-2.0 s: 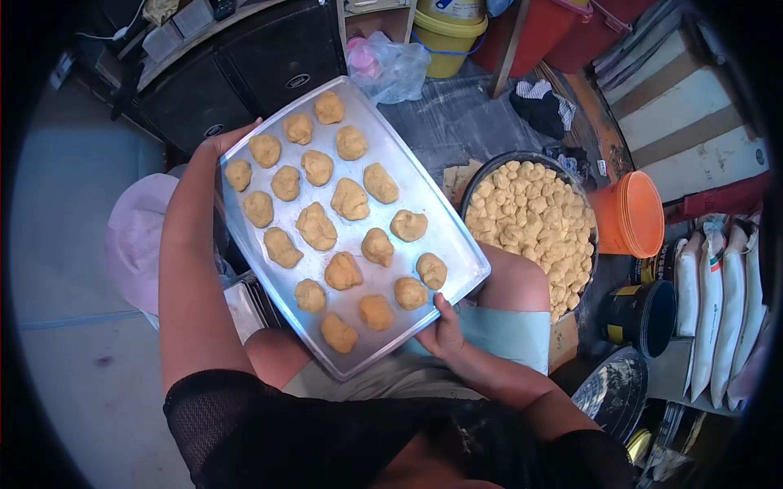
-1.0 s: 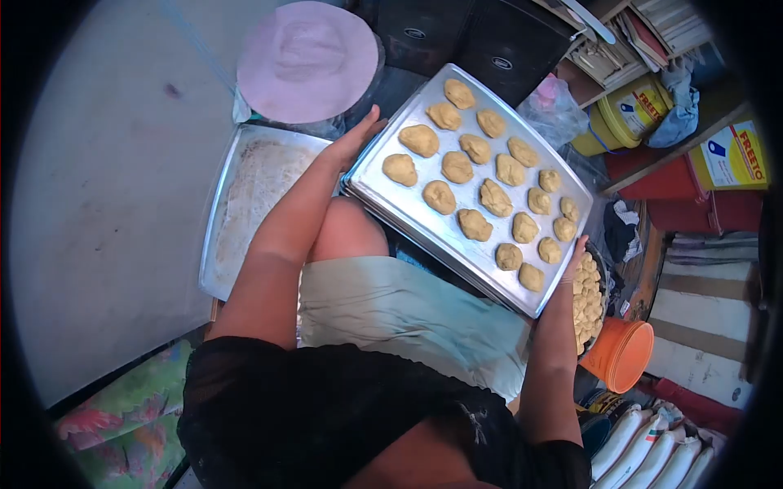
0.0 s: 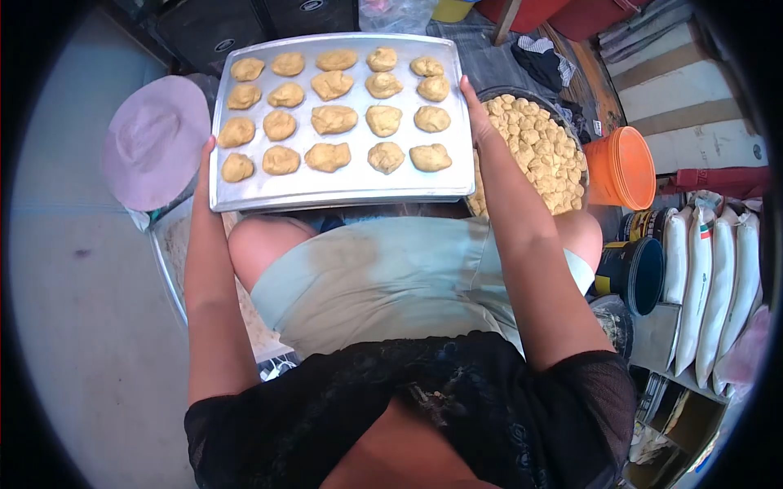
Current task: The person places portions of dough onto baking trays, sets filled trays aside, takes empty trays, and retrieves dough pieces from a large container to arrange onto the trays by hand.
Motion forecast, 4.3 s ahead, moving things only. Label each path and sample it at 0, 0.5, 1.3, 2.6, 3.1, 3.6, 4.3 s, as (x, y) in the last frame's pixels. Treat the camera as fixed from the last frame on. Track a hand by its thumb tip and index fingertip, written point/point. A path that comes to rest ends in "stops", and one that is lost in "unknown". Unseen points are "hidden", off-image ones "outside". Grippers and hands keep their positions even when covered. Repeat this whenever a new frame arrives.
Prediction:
stack of metal baking trays filled with dough: (340, 122) (345, 119) (500, 135) (644, 161) stops
left hand: (213, 136)/(242, 130) (212, 112)/(236, 118) (352, 42)/(362, 88) (641, 105)/(631, 115) (644, 103)/(633, 111) (650, 106)/(634, 110) (555, 93)/(536, 88)
right hand: (461, 77)/(431, 90) (455, 84)/(444, 92) (613, 136)/(576, 139) (674, 223)/(661, 219) (669, 223)/(654, 217) (667, 223)/(653, 217) (679, 206)/(687, 217)

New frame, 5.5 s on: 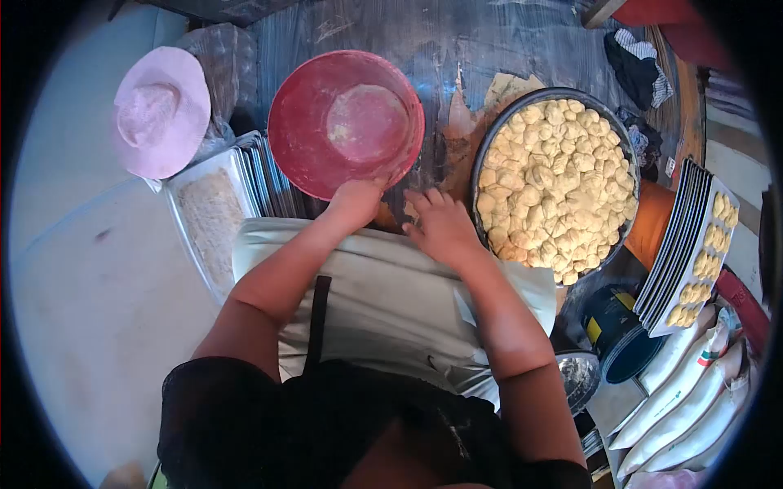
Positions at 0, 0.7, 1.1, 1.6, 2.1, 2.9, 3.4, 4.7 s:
greased metal baking tray: (214, 220) (214, 220) (230, 222) (210, 263) (177, 234) (345, 130) (348, 142) (342, 127)
left hand: (378, 197)/(387, 170) (214, 258)/(200, 249) (251, 288)/(260, 289) (202, 326)/(206, 314) (201, 332)/(200, 319) (304, 248)/(311, 234) (269, 170)/(276, 159) (546, 201)/(542, 164)
right hand: (409, 228)/(410, 194) (362, 250)/(359, 222) (352, 255)/(362, 227) (365, 252)/(376, 224) (387, 205)/(386, 193) (408, 169)/(411, 158) (413, 167)/(408, 163) (546, 237)/(582, 223)

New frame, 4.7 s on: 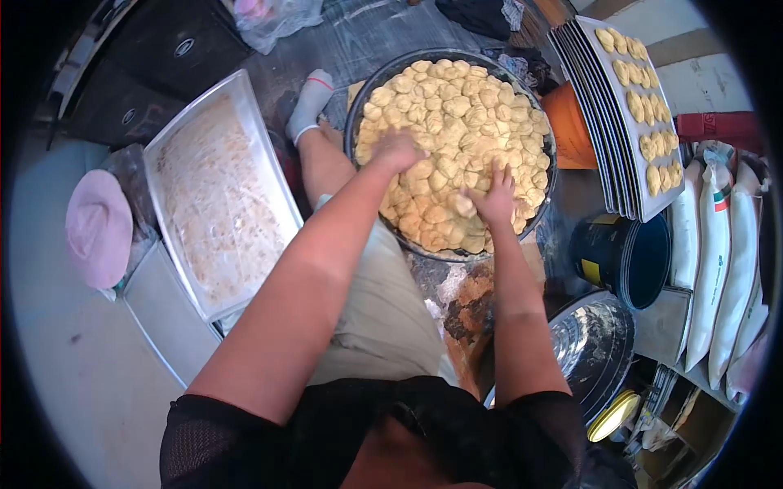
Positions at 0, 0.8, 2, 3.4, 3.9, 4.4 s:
clump of dough pieces: (447, 171) (451, 130) (452, 171) (445, 79) (182, 240) (171, 257)
left hand: (428, 158)/(407, 129) (449, 106)/(426, 93) (438, 205)/(450, 151) (431, 110)/(433, 61) (210, 255)/(181, 217) (177, 252)/(176, 239)
right hand: (462, 199)/(490, 162) (453, 163)/(456, 131) (457, 208)/(462, 156) (456, 105)/(460, 66) (221, 243)/(184, 207) (259, 188)/(266, 158)

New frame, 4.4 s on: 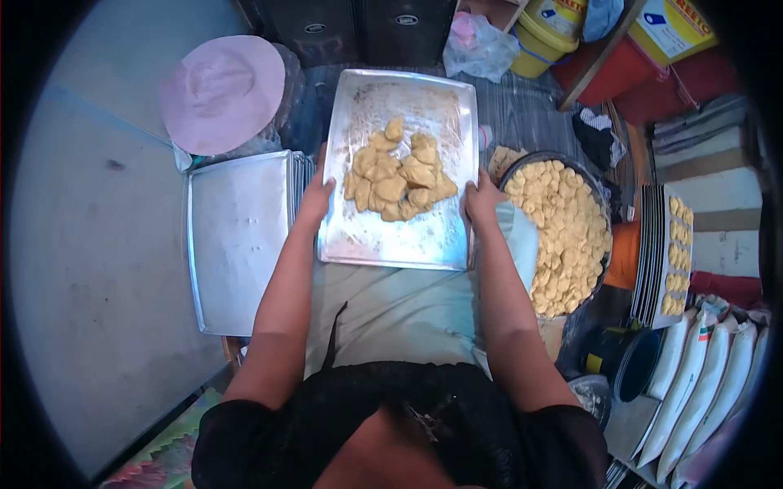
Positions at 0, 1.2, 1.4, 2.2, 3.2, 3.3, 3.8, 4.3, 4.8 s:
dough piece: hidden hidden hidden (371, 162) (361, 146) (359, 143) (354, 128) stops
dough piece: hidden hidden hidden (419, 157) (383, 130) (386, 130) stops
dough piece: hidden hidden hidden hidden hidden hidden hidden (447, 167) (448, 135)
left hand: (335, 174)/(330, 163) (389, 95)/(389, 85) (397, 99)/(397, 91) (376, 162)/(373, 153) (360, 144)/(360, 126) (363, 151)/(362, 134) (389, 137)/(395, 124) (417, 143)/(422, 135) (429, 152)/(428, 147)
right hand: (463, 181)/(475, 165) (427, 107)/(430, 101) (420, 93)/(424, 87) (415, 159)/(417, 139) (388, 136)/(388, 121) (391, 140)/(396, 123) (417, 137)/(408, 124) (444, 166)/(439, 152) (442, 144)/(454, 130)

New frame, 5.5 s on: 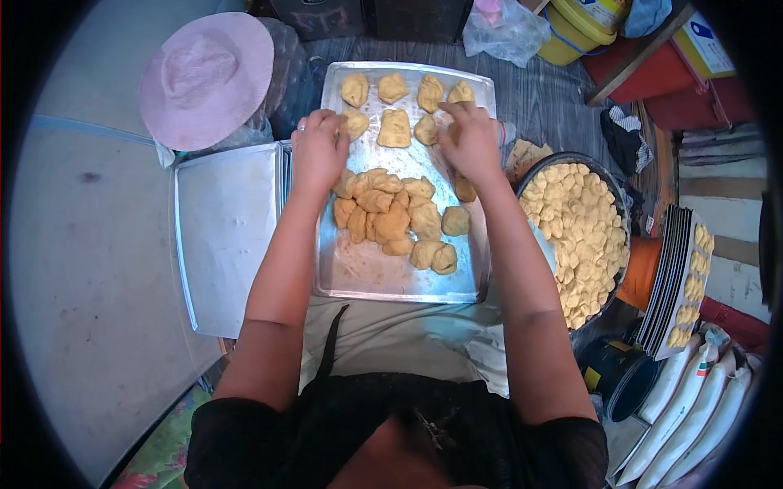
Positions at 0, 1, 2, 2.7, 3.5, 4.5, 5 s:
dough piece: hidden hidden hidden (354, 205) (345, 161) (340, 164) (346, 160)
dough piece: hidden hidden hidden (457, 201) (417, 161) (423, 172) (423, 172)
left hand: (346, 132)/(340, 119) (394, 93)/(394, 76) (377, 130)/(373, 102) (356, 212)/(356, 204) (355, 162)/(346, 141) (406, 172)/(402, 153) (346, 165)/(335, 149)
right hand: (441, 130)/(445, 110) (426, 117)/(431, 97) (439, 135)/(447, 109) (452, 214)/(451, 191) (414, 174)/(422, 153) (448, 189)/(454, 164) (448, 201)/(455, 189)

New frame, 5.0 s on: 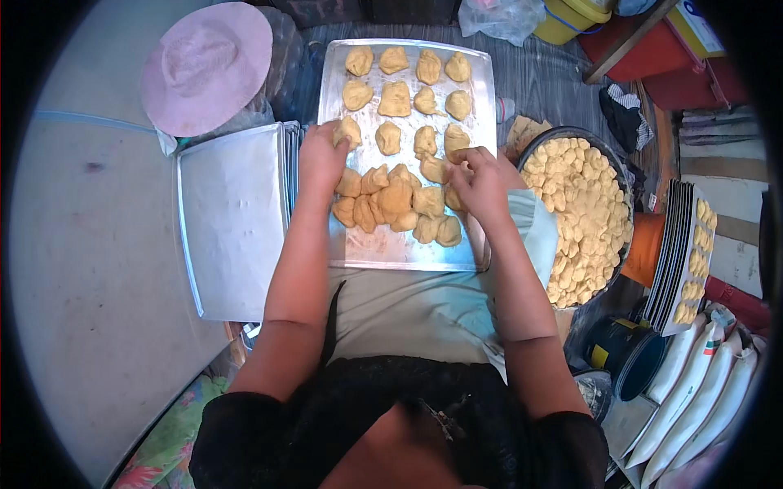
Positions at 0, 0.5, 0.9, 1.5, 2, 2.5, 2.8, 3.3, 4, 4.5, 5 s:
clump of dough pieces: (398, 204) (408, 206) (406, 257) (406, 257) (406, 257) (406, 257) (406, 257) (406, 257) (403, 260) (502, 266) (573, 217)
dough piece: hidden hidden (372, 213) (348, 191) (343, 192) (338, 192) (338, 192) (345, 194) stops
dough piece: hidden hidden hidden (395, 195) (381, 183) (392, 175) (388, 181) stops
dough piece: hidden hidden hidden hidden (404, 197) (422, 192) stops
dough piece: (434, 170) (429, 182) (447, 195) (447, 194) (448, 193) (444, 192) (451, 194) stops
left hand: (348, 138)/(337, 124) (394, 183)/(385, 170) (378, 201)/(375, 194) (340, 189)/(342, 172) (373, 193)/(377, 178) (392, 195)/(399, 170) (418, 221)/(419, 197) (353, 207)/(347, 183) (372, 274)/(366, 258) (462, 294)/(455, 281) (358, 245)/(351, 224)
right hand: (450, 168)/(456, 157) (429, 194)/(435, 169) (445, 200)/(453, 186) (402, 191)/(402, 185) (399, 214)/(410, 184) (435, 200)/(441, 178) (447, 210)/(455, 185) (422, 272)/(435, 231) (415, 268)/(416, 238) (523, 256)/(538, 231) (560, 233)/(571, 215)

